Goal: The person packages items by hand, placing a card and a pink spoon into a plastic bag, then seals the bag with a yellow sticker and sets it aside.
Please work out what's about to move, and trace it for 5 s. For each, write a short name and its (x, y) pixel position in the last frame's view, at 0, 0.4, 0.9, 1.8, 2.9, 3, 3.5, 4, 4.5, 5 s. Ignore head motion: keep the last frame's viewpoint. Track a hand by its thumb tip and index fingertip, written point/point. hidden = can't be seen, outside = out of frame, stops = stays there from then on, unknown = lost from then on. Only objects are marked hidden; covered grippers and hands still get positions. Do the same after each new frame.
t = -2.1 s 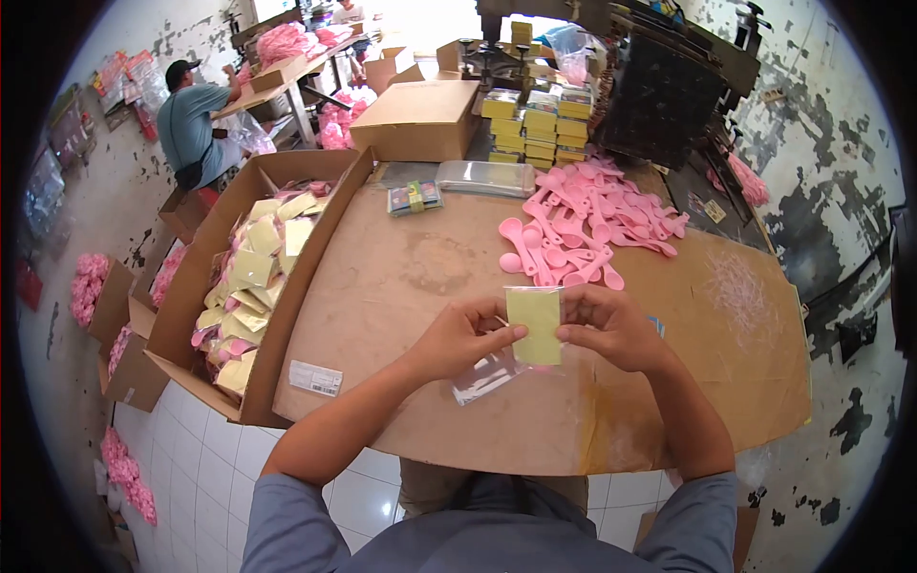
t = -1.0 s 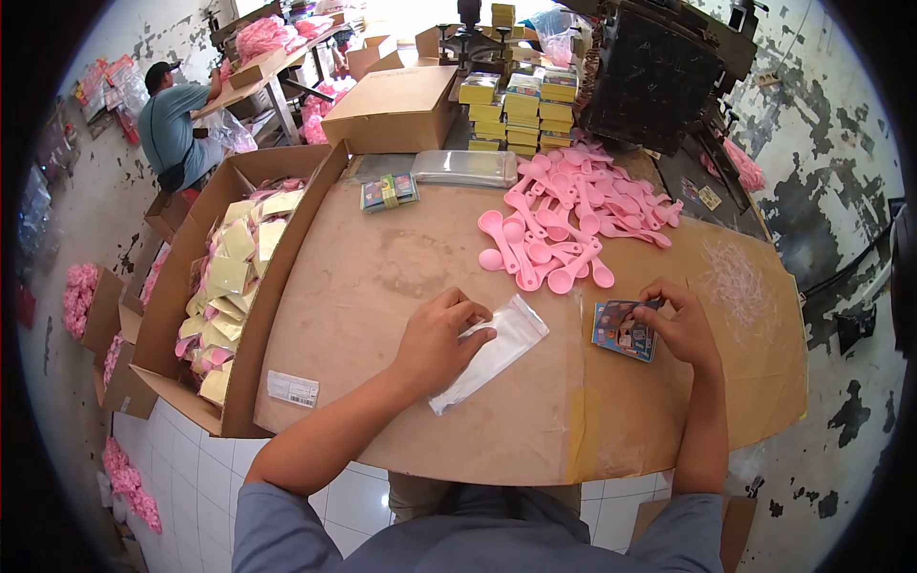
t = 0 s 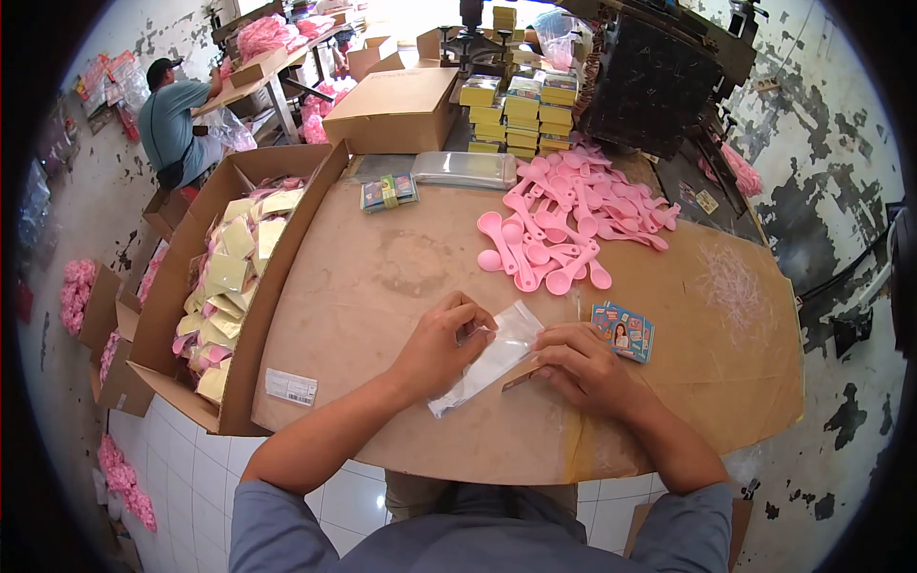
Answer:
blue picture card with yellow back: (527, 375) (534, 369) (552, 333) (497, 371) (503, 377) (509, 383) (512, 376) (523, 373) (522, 383) (503, 399)
clear plastic bag: (487, 357) (487, 361) (478, 363) (495, 374) (499, 378) (504, 381) (514, 379) (520, 374) (521, 381) (502, 398)
pink plastic spoon: (573, 266) (573, 266) (573, 266) (573, 266) (526, 352) (506, 382) (516, 390) (512, 392) hidden hidden
left hand: (491, 336)/(492, 317) (490, 334)/(486, 326) (486, 320)/(484, 296) (510, 357)/(516, 325) (509, 349)/(523, 333) (511, 354)/(525, 341) (502, 343)/(520, 322) (508, 358)/(526, 330) (508, 350)/(524, 326) (507, 359)/(510, 316)
right hand: (542, 374)/(542, 361) (543, 373)/(543, 357) (562, 344)/(562, 324) (544, 371)/(539, 352) (545, 329)/(523, 311) (532, 342)/(493, 322) (535, 347)/(531, 339) (536, 342)/(536, 329) (539, 319)/(535, 303) (523, 338)/(519, 319)

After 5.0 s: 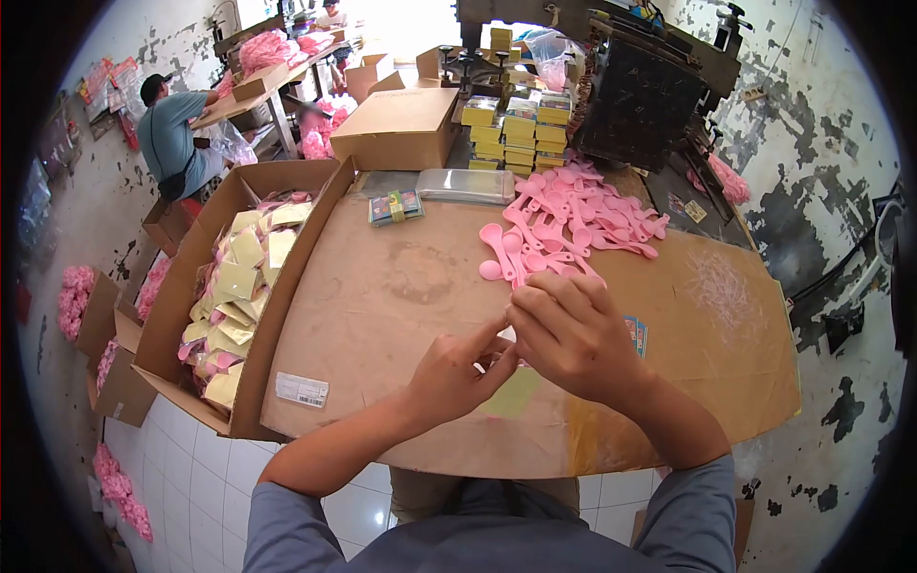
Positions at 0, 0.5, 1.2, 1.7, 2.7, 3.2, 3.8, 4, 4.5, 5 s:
blue picture card with yellow back: (512, 390) (511, 374) (518, 364) (518, 358) (522, 361) (519, 342) (264, 220) hidden hidden hidden
clear plastic bag: (512, 385) (511, 369) (518, 362) (518, 356) (522, 361) (519, 342) (264, 217) hidden hidden hidden
pink plastic spoon: hidden hidden hidden hidden (522, 395) (525, 375) (264, 193) hidden hidden hidden
blue picture card with yellow back: (633, 335) (633, 335) (633, 335) (633, 335) (633, 335) (633, 335) (633, 335) (621, 328) (636, 321) (631, 311)
left hand: (513, 354)/(515, 315) (505, 336)/(513, 317) (503, 328)/(514, 317) (498, 329)/(509, 320) (499, 333)/(509, 325) (497, 320)/(506, 303) (424, 261)/(427, 247) (492, 335)/(489, 320) (468, 365)/(495, 353) (496, 333)/(495, 322)
right hand: (529, 331)/(525, 314) (728, 301)/(726, 291) (545, 345)/(538, 315) (542, 330)/(535, 320) (547, 333)/(540, 321) (542, 349)/(533, 327) (613, 322)/(611, 303) (619, 337)/(620, 315) (620, 333)/(621, 310) (625, 320)/(622, 305)

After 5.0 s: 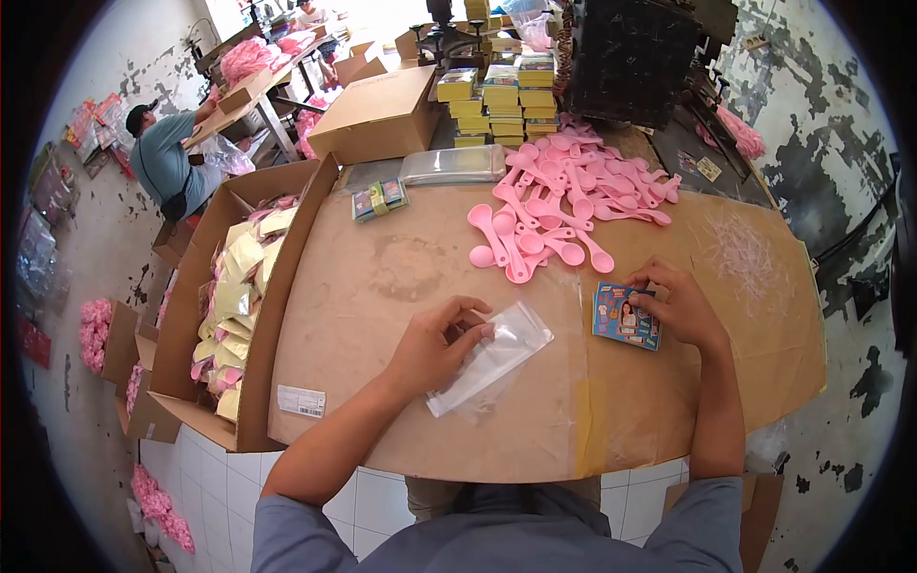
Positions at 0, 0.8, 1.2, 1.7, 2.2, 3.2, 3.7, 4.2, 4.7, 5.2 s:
blue picture card with yellow back: (625, 314) (531, 371) (524, 340) (499, 363) (464, 383) (456, 392) (456, 396) (450, 398) (409, 441) (387, 473)
clear plastic bag: (490, 358) (457, 365) (463, 373) (478, 380) (474, 379) (478, 383) (478, 384) (478, 382) (481, 397) (487, 402)
pink plastic spoon: (592, 248) (592, 248) (592, 248) (592, 248) (592, 248) (533, 281) (517, 320) (494, 351) (502, 389) hidden
left hand: (486, 330)/(486, 317) (447, 302)/(457, 290) (478, 322)/(487, 327) (497, 348)/(502, 345) (492, 340)/(500, 332) (494, 338)/(504, 326) (498, 342)/(509, 329) (494, 340)/(506, 333) (489, 351)/(508, 326) (495, 373)/(506, 328)
right hand: (636, 302)/(631, 285) (547, 355)/(541, 340) (556, 318)/(551, 307) (529, 329)/(521, 310) (538, 324)/(531, 315) (528, 305)/(543, 216) (515, 311)/(534, 263) (518, 322)/(525, 310) (520, 369)/(511, 359) (516, 357)/(517, 334)

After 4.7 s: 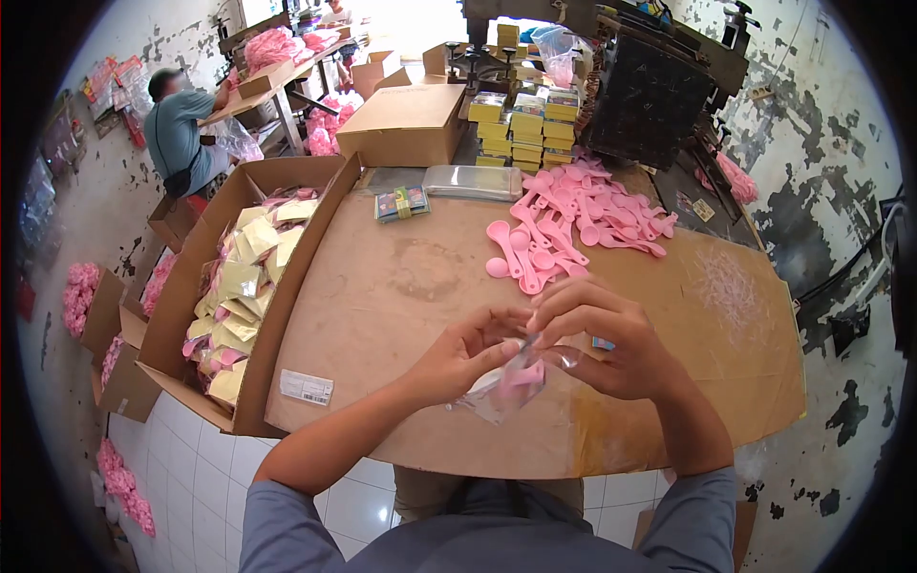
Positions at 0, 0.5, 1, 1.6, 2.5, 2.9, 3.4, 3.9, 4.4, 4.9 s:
blue picture card with yellow back: (516, 375) (526, 387) (514, 397) (513, 377) (528, 366) (528, 367) (528, 366) (523, 353) (339, 208) hidden
clear plastic bag: (516, 378) (526, 380) (514, 393) (513, 376) (528, 366) (528, 367) (528, 366) (525, 353) (345, 208) hidden
pink plastic spoon: (526, 378) hidden hidden (516, 411) (534, 398) (536, 400) (534, 400) (533, 387) (370, 198) hidden
blue picture card with yellow back: (639, 325) (639, 325) (639, 325) (639, 325) (639, 325) (639, 325) (639, 325) (639, 325) (639, 325) (620, 327)
left hand: (514, 344)/(529, 326) (518, 364)/(532, 325) (515, 364)/(526, 316) (505, 339)/(511, 297) (513, 335)/(522, 323) (509, 340)/(521, 329) (507, 338)/(519, 329) (506, 331)/(512, 309) (354, 240)/(369, 223) (519, 343)/(506, 322)
right hand: (548, 358)/(543, 346) (548, 345)/(549, 325) (541, 337)/(542, 317) (734, 288)/(729, 271) (548, 343)/(538, 330) (555, 336)/(545, 328) (553, 341)/(543, 331) (548, 358)/(537, 331) (605, 313)/(601, 287) (620, 326)/(623, 311)

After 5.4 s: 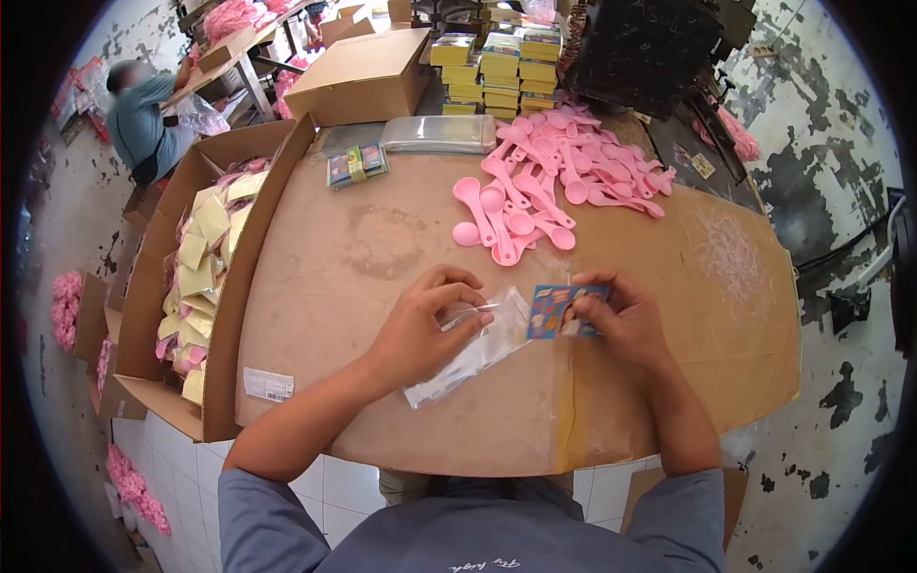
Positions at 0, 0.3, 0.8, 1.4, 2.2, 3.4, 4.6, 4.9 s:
blue picture card with yellow back: (567, 311) (544, 323) (564, 302) (502, 334) (483, 344) hidden (509, 398) (509, 396)
clear plastic bag: (470, 347) (461, 346) (476, 353) (481, 353) (482, 343) (522, 359) (512, 385) (509, 383)
pink plastic spoon: hidden hidden hidden hidden (560, 277) (555, 363) (503, 423) (499, 425)
left hand: (485, 319)/(476, 309) (487, 317)/(481, 277) (498, 335)/(492, 279) (497, 331)/(497, 282) (491, 315)/(499, 290) (508, 383)/(530, 323) (496, 343)/(504, 302) (499, 336)/(504, 292)
right hand: (577, 304)/(577, 277) (553, 314)/(552, 297) (572, 300)/(572, 274) (544, 330)/(538, 312) (608, 251)/(596, 244) (568, 353)/(575, 342) (671, 270)/(666, 271) (749, 252)/(752, 231)

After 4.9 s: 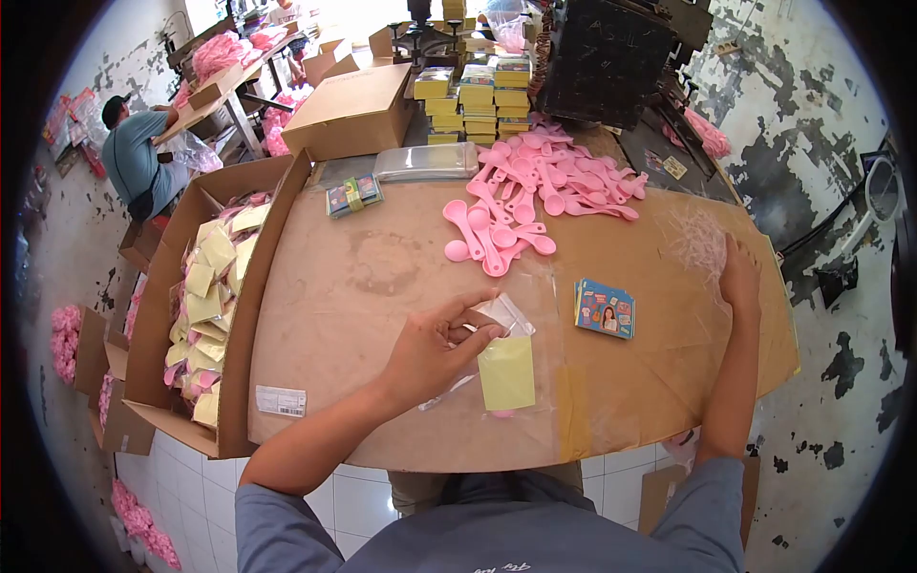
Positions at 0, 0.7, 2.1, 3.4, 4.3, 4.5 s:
blue picture card with yellow back: (506, 372) (512, 345) (514, 340) hidden hidden hidden
clear plastic bag: (506, 372) (512, 345) (514, 341) hidden hidden hidden
pink plastic spoon: (502, 413) (509, 379) (508, 381) hidden hidden hidden
blue picture card with yellow back: (606, 309) (606, 309) (606, 309) (605, 306) (514, 345) (537, 312)
clear plastic bag: hidden (456, 372) (456, 372) (467, 348) (452, 345) (462, 332)
left hand: (493, 331)/(495, 294) (483, 311)/(491, 289) (481, 314)/(490, 302) (475, 325)/(471, 311) (455, 285)/(453, 278) (465, 291)/(459, 269)
right hand: (721, 238)/(721, 218) (527, 332)/(513, 307) (534, 329)/(521, 299) (607, 297)/(611, 285) (532, 349)/(516, 339) (544, 317)/(536, 296)

